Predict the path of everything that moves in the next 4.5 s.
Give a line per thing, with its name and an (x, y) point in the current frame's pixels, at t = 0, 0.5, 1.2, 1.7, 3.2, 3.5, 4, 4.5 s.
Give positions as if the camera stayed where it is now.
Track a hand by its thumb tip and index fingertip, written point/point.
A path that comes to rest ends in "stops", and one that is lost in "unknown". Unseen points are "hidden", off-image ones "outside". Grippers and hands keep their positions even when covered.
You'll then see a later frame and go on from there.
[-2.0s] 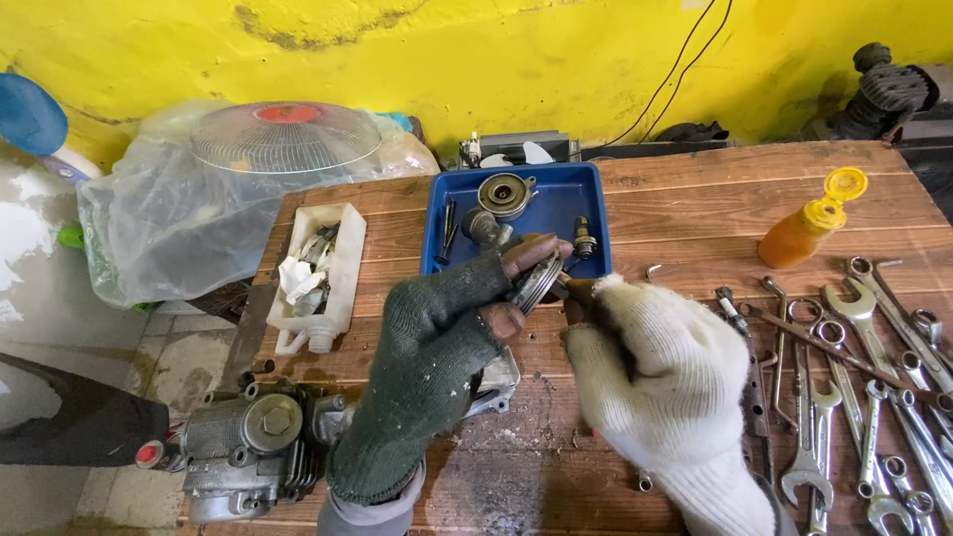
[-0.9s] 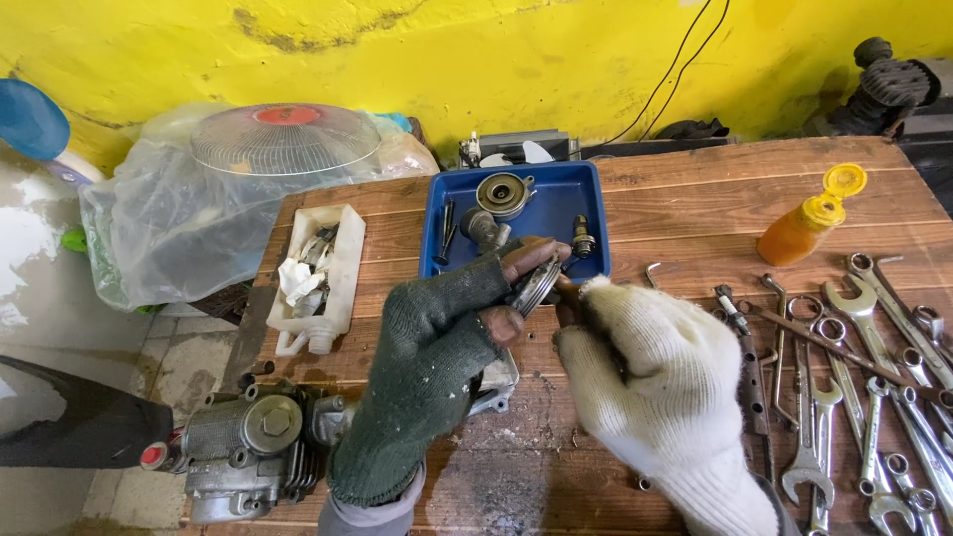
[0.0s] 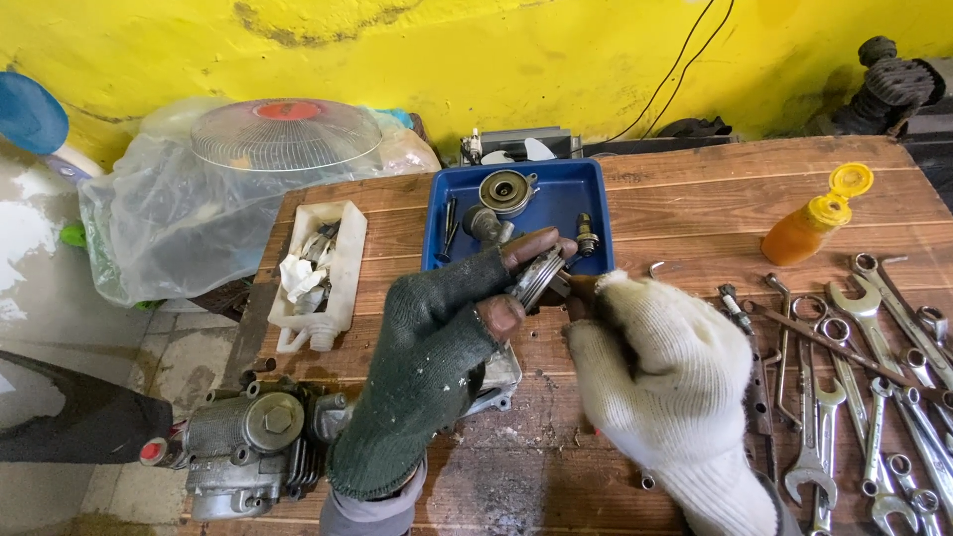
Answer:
left hand: (522, 309)/(547, 236) (511, 299)/(539, 230) (519, 304)/(549, 235) (512, 297)/(544, 231) (500, 304)/(539, 234) (501, 298)/(539, 233) (506, 302)/(535, 233) (518, 301)/(546, 233)
right hand: (589, 316)/(600, 320) (576, 318)/(583, 313) (594, 318)/(595, 317) (569, 323)/(580, 304) (573, 325)/(576, 317) (573, 318)/(583, 324) (585, 318)/(585, 305) (603, 319)/(601, 299)

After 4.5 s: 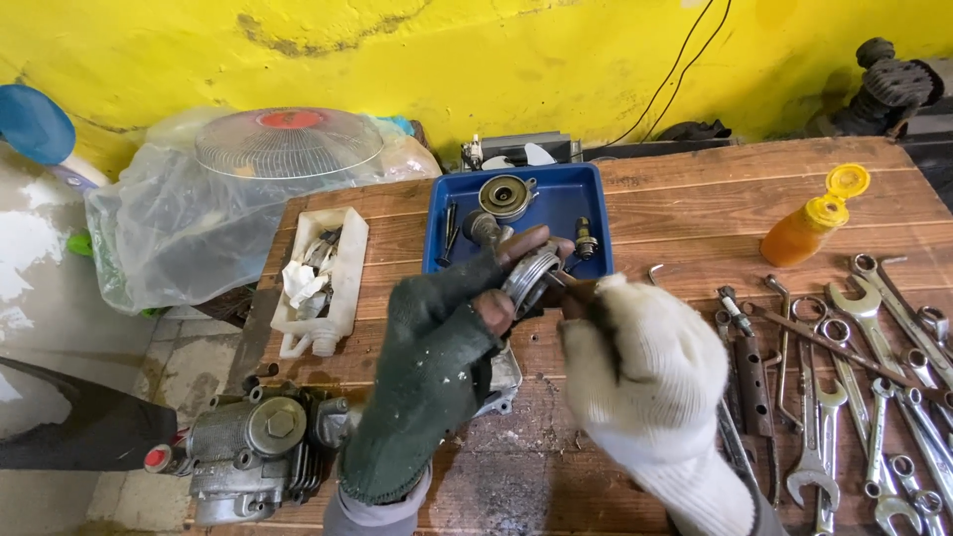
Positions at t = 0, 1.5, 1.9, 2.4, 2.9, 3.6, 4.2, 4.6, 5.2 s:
round threaded metal cap: (532, 280) (536, 281) (534, 278) (534, 280) (534, 278) (517, 277) (542, 345) (520, 349) (519, 295)
thin metal scraper blade: (563, 278) (563, 281) (561, 281) (562, 280) (561, 279) (577, 284) (609, 322) (603, 363) (616, 313)
left hand: (513, 302)/(541, 235) (523, 309)/(539, 245) (516, 302)/(537, 238) (521, 306)/(544, 240) (519, 306)/(539, 240) (485, 294)/(513, 212) (530, 376)/(558, 283) (508, 390)/(494, 278) (485, 338)/(501, 194)
right hand: (599, 320)/(596, 300) (574, 321)/(573, 306) (576, 327)/(572, 311) (580, 314)/(580, 296) (593, 306)/(589, 334) (604, 307)/(604, 287) (644, 343)/(629, 334) (631, 367)/(640, 335) (649, 338)/(670, 301)

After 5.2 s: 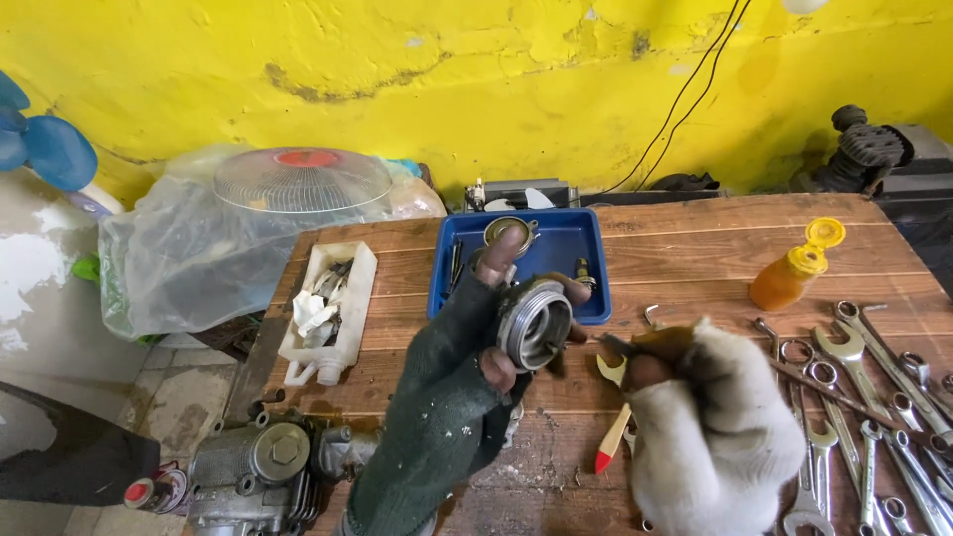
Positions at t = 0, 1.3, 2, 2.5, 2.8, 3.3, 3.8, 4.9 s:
round threaded metal cap: (536, 323) (551, 336) (549, 339) (555, 313) (568, 388) (548, 365) (560, 352) (561, 332)
thin metal scraper blade: (619, 345) (569, 342) (571, 339) (624, 326) (676, 309) (665, 339) (579, 350) (569, 349)
left hand: (508, 359)/(519, 235) (550, 368)/(564, 300) (551, 383)/(563, 313) (540, 336)/(565, 268) (511, 305)/(572, 266) (501, 299)/(560, 261) (529, 338)/(581, 287) (534, 326)/(577, 287)
right hand: (650, 369)/(668, 335) (607, 370)/(600, 384) (610, 363)/(606, 369) (647, 357)/(654, 340) (700, 332)/(723, 306) (677, 359)/(692, 330) (602, 373)/(626, 365) (589, 370)/(592, 357)

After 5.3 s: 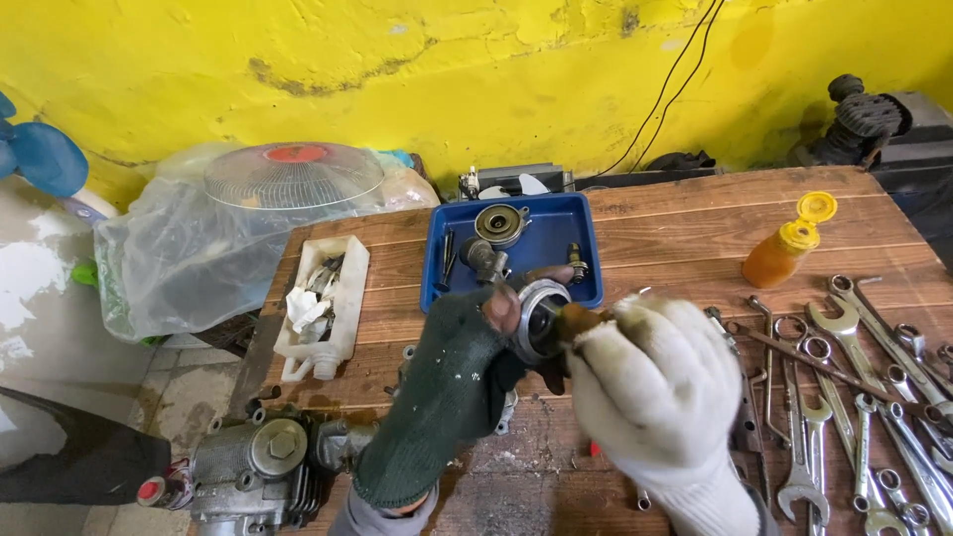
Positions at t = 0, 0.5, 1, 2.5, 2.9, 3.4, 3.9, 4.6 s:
round threaded metal cap: (539, 322) (530, 312) (541, 322) (539, 318) (533, 312) (537, 321) (525, 342) (535, 340)
thin metal scraper blade: (551, 311) (551, 304) (553, 307) (556, 307) (562, 310) (539, 346) (544, 360) (547, 384)
left hand: (508, 293)/(572, 289) (490, 288)/(548, 296) (502, 285)/(545, 298) (520, 299)/(553, 272) (498, 299)/(551, 265) (494, 341)/(551, 279) (482, 367)/(537, 314) (498, 364)/(553, 313)
right hand: (592, 325)/(590, 340) (595, 315)/(585, 329) (582, 327)/(586, 333) (585, 323)/(589, 315) (593, 337)/(610, 326) (568, 367)/(587, 357) (570, 371)/(581, 370) (573, 392)/(568, 375)

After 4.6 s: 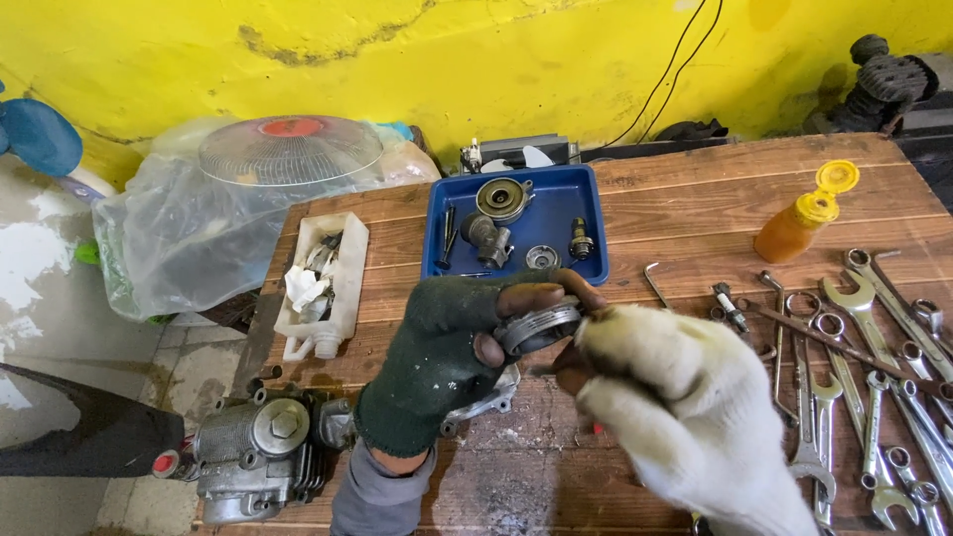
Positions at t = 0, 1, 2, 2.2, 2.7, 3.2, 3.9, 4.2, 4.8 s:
round threaded metal cap: (538, 326) (540, 315) (551, 309) (549, 293) (549, 293) (551, 301) (527, 262) (530, 262) (547, 284)
thin metal scraper blade: (551, 369) (547, 332) (555, 330) (562, 308) (585, 292) (582, 314) (596, 303) (597, 293) (598, 279)
left hand: (497, 353)/(557, 296) (500, 334)/(565, 284) (514, 328)/(571, 273) (514, 313)/(562, 252) (536, 317)/(563, 246) (524, 322)/(563, 257) (479, 267)/(502, 179) (479, 259)/(496, 180) (495, 266)/(566, 239)
right hand: (578, 378)/(573, 361) (580, 349)/(580, 335) (587, 340)/(575, 331) (598, 334)/(591, 295) (612, 314)/(626, 306) (603, 328)/(621, 322) (623, 321)/(631, 314) (618, 312)/(634, 306) (627, 302)/(633, 295)

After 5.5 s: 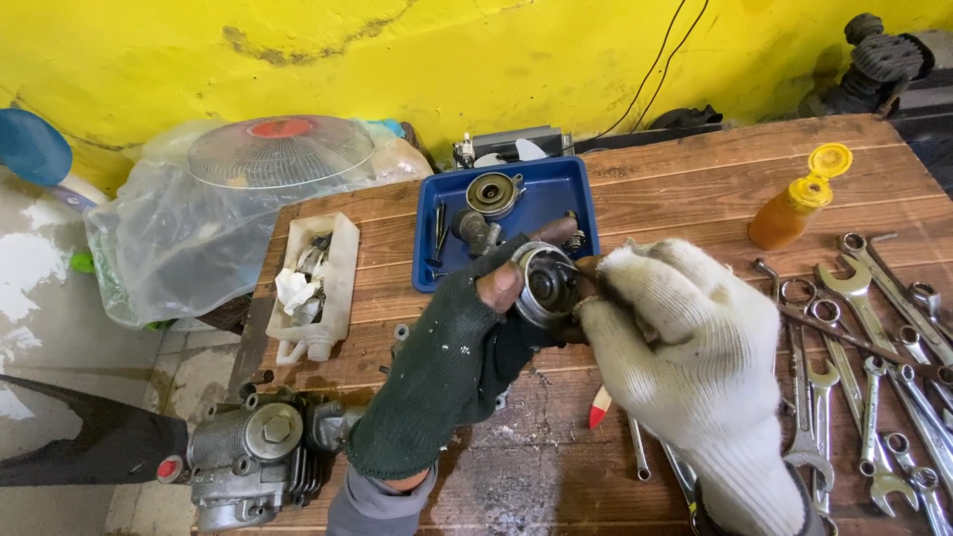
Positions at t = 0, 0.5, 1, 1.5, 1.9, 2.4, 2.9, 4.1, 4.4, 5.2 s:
round threaded metal cap: (545, 284) (550, 290) (541, 292) (550, 303) (528, 300) (532, 307) (534, 305) (518, 295) (500, 289) (532, 300)
thin metal scraper blade: (563, 266) (560, 267) (595, 253) (612, 247) (557, 300) (554, 281) (556, 307) (536, 302) (582, 285) (549, 293)
left hand: (514, 267)/(573, 222) (534, 270)/(590, 254) (509, 279)/(549, 269) (524, 297)/(590, 278) (505, 286)/(564, 258) (514, 282)/(574, 272) (522, 288)/(578, 275) (503, 287)/(550, 259) (467, 294)/(532, 230) (516, 327)/(560, 242)
right hand: (597, 286)/(598, 274) (589, 280)/(599, 280) (631, 274)/(645, 312) (634, 254)/(636, 281) (597, 298)/(612, 304) (585, 298)/(595, 282) (572, 309)/(575, 299) (552, 322)/(559, 318) (620, 304)/(623, 288) (586, 316)/(601, 314)

